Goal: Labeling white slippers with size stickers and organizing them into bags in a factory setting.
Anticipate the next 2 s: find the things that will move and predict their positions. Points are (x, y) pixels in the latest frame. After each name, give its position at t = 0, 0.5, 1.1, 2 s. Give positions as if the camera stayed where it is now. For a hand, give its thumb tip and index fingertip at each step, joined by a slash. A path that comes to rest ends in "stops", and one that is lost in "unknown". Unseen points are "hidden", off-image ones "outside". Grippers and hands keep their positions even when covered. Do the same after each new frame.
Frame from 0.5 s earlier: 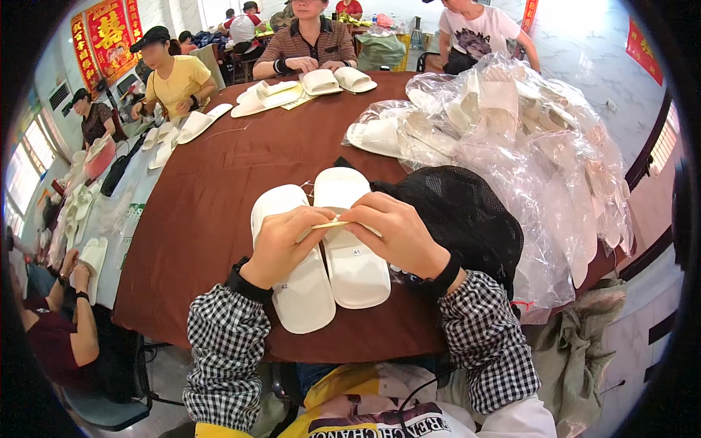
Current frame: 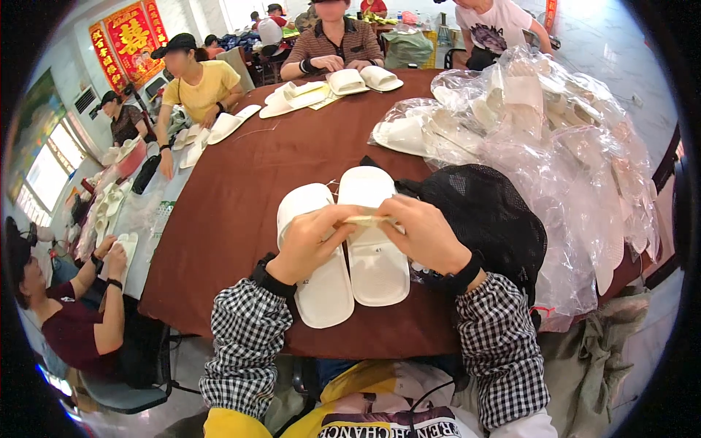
white slipper: (315, 261) (313, 251) (262, 246) (181, 211)
white slipper: (372, 239) (373, 238) (324, 248) (219, 193)
yellow size sticker sheet: (367, 219) (390, 194) (366, 230) (371, 224)
left hand: (351, 232)/(356, 215) (375, 344)/(387, 294) (324, 310)/(301, 271) (217, 234)/(210, 212)
right hand: (383, 229)/(383, 219) (400, 205)/(402, 200) (378, 240)/(368, 226) (381, 232)/(383, 227)

